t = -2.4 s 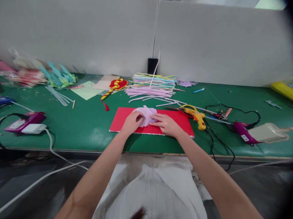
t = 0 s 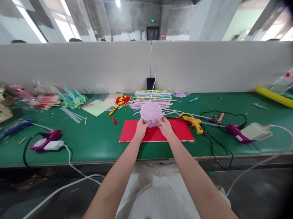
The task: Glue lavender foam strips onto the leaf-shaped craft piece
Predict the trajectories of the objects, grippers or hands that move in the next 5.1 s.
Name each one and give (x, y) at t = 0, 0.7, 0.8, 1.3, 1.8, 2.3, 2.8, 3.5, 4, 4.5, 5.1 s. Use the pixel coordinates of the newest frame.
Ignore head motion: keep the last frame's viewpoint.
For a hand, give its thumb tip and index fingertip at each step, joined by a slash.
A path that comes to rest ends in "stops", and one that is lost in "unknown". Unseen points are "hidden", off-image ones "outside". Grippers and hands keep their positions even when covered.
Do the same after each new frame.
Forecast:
left hand: (153, 121)/(149, 116) (146, 116)/(146, 116) (146, 116)/(146, 116) (144, 116)/(143, 116) (144, 116)/(143, 116) (143, 116)/(143, 116) (144, 115)/(144, 115) (148, 117)/(144, 115) (142, 114)/(143, 115) (147, 117)/(145, 115) (147, 117)/(145, 116)

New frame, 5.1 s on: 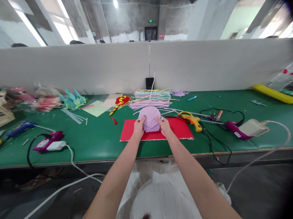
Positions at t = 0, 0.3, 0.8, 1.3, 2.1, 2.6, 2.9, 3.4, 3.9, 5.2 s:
lavender leaf-shaped craft piece: (150, 119) (150, 118) (150, 119) (151, 120) (151, 121) (151, 122) (151, 123) (151, 124) (151, 124) (153, 123)
right hand: (155, 118)/(155, 116) (155, 117)/(155, 116) (155, 117)/(155, 116) (154, 118)/(155, 116) (154, 118)/(155, 116) (149, 116)/(152, 106) (148, 118)/(149, 110) (149, 119)/(150, 111) (149, 119)/(150, 111) (159, 118)/(160, 120)

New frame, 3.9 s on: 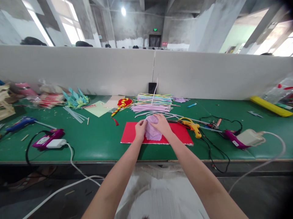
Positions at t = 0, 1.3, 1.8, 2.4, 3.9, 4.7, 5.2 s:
right hand: (151, 122)/(152, 115) (161, 122)/(161, 124) (160, 122)/(160, 124) stops

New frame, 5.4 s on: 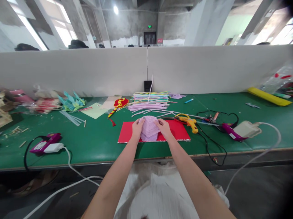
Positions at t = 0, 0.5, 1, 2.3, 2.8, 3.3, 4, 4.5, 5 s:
lavender leaf-shaped craft piece: (149, 128) (149, 129) (151, 125) (146, 122) (150, 121) (149, 121) (148, 121) (148, 121) (143, 119)
left hand: (145, 119)/(144, 120) (145, 119)/(144, 121) (148, 121)/(146, 119) (142, 118)/(140, 117) (149, 122)/(147, 120) (150, 123)/(148, 120) (150, 123)/(148, 120) (149, 123)/(147, 120) (145, 119)/(143, 116)
right hand: (154, 121)/(154, 122) (154, 122)/(154, 122) (158, 119)/(157, 120) (156, 120)/(155, 122) (159, 118)/(158, 120) (156, 120)/(157, 122) (157, 118)/(156, 120) (183, 118)/(186, 120) (190, 124)/(193, 129)

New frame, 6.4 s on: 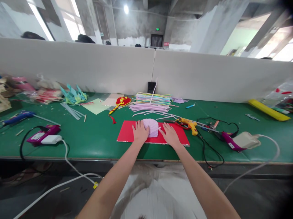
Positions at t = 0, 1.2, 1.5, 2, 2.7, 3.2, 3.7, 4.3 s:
lavender strip: hidden hidden hidden hidden hidden (159, 122) (150, 121) (166, 115)
left hand: (148, 127)/(143, 120) (130, 123)/(132, 119) (130, 122)/(132, 120) (133, 122)/(135, 120) (146, 123)/(146, 118) (146, 123)/(145, 123) (149, 122)/(148, 120) (166, 126)/(165, 121)
right hand: (160, 130)/(163, 124) (152, 111)/(152, 109) (165, 109)/(164, 109) (161, 113)/(161, 112) (156, 124)/(152, 124) (166, 119)/(162, 116) (155, 123)/(154, 123) (165, 115)/(161, 114)

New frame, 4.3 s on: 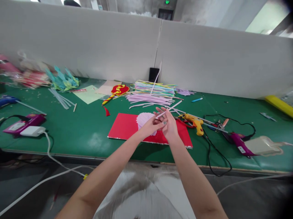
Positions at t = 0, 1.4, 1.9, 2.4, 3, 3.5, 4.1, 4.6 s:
lavender strip: (168, 111) (171, 117) (142, 126) (149, 127) (149, 131) stops
left hand: (166, 124)/(165, 118) (126, 116)/(128, 111) (144, 130)/(146, 128) (144, 127)/(148, 127) (147, 131)/(150, 134) (141, 131)/(146, 130) (141, 133)/(145, 130) (142, 136)/(147, 130)
right hand: (166, 110)/(161, 109) (172, 121)/(171, 120) (151, 129)/(147, 127) (154, 127)/(149, 127) (153, 132)/(150, 135) (154, 128)/(150, 129) stops

